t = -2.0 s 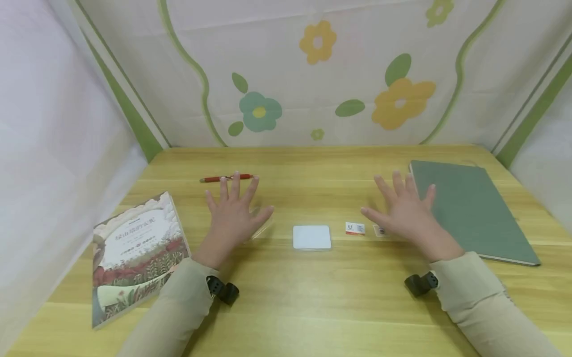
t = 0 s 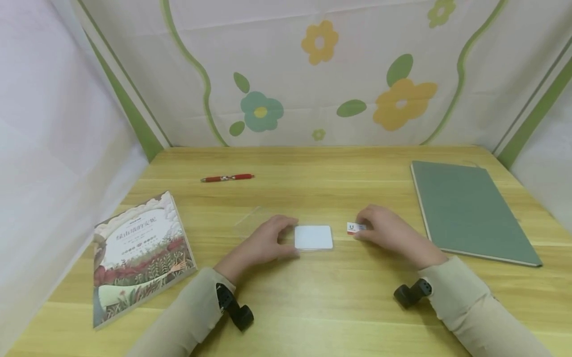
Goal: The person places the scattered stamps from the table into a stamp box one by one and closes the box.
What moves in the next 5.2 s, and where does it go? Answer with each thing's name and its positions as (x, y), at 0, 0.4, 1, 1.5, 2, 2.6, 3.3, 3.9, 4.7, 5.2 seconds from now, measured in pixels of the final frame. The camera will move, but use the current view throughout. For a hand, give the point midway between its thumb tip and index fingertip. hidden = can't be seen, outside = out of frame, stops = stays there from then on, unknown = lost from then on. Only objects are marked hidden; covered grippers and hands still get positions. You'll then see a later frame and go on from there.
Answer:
white stamp with red stripe: (356, 228) (354, 229) (354, 230) (354, 231) (352, 234) (332, 239) (311, 238) (305, 241) stops
right hand: (358, 233) (357, 232) (357, 232) (360, 231) (360, 232) (339, 238) (316, 237) (308, 237) stops

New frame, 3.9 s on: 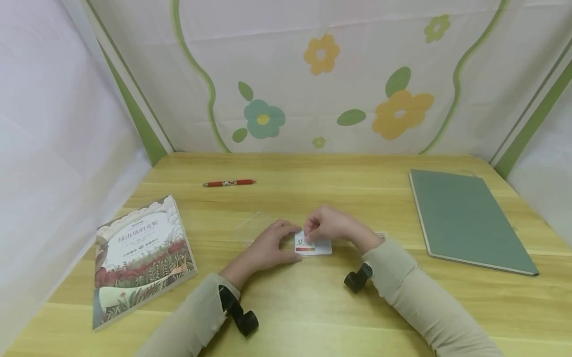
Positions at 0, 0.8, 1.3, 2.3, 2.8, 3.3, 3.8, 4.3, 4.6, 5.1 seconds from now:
right hand: (308, 241) (308, 243) (308, 243) (314, 223) (340, 219) (362, 226) (381, 233) (386, 240) stops

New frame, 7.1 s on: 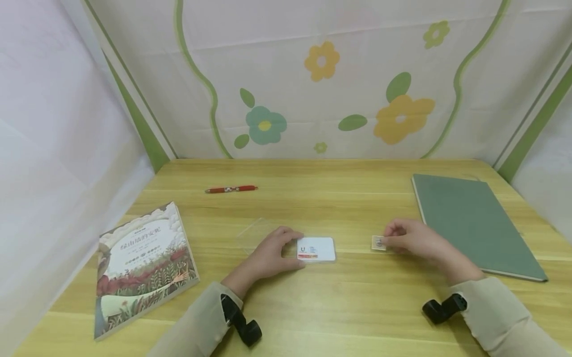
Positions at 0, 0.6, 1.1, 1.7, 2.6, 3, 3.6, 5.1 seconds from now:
small beige stamp with dark picture: (379, 243) (362, 241) (345, 245) (333, 247) (328, 249) stops
right hand: (385, 241) (369, 241) (353, 245) (338, 247) (331, 249) (332, 249) (330, 248) (283, 209)

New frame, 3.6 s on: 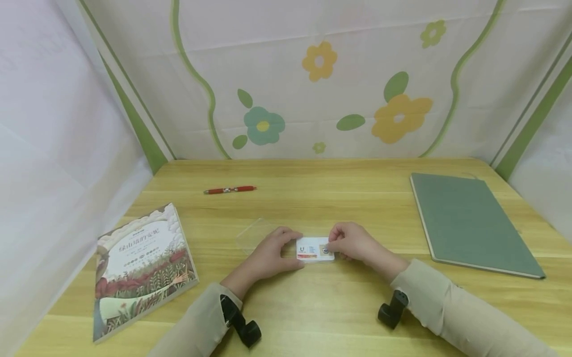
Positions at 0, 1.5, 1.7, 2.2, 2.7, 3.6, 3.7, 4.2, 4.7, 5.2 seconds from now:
left hand: (305, 252) (231, 243) (231, 242) (234, 242) (241, 247) (245, 245) (245, 245) (242, 241) stops
right hand: (329, 248) (282, 209) (274, 211) (265, 222) (261, 230) (260, 233) (259, 233) (259, 229) (259, 226) (261, 224)

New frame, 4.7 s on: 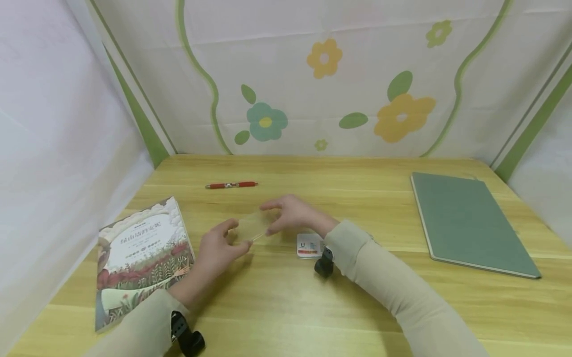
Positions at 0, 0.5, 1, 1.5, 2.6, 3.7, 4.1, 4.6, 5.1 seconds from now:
clear plastic box lid: (253, 225) (256, 223) (266, 228) (286, 232) (314, 244) stops
left hand: (243, 233) (244, 232) (254, 236) (275, 239) (304, 246) stops
right hand: (261, 222) (263, 219) (275, 223) (296, 230) (324, 245) (322, 248) stops

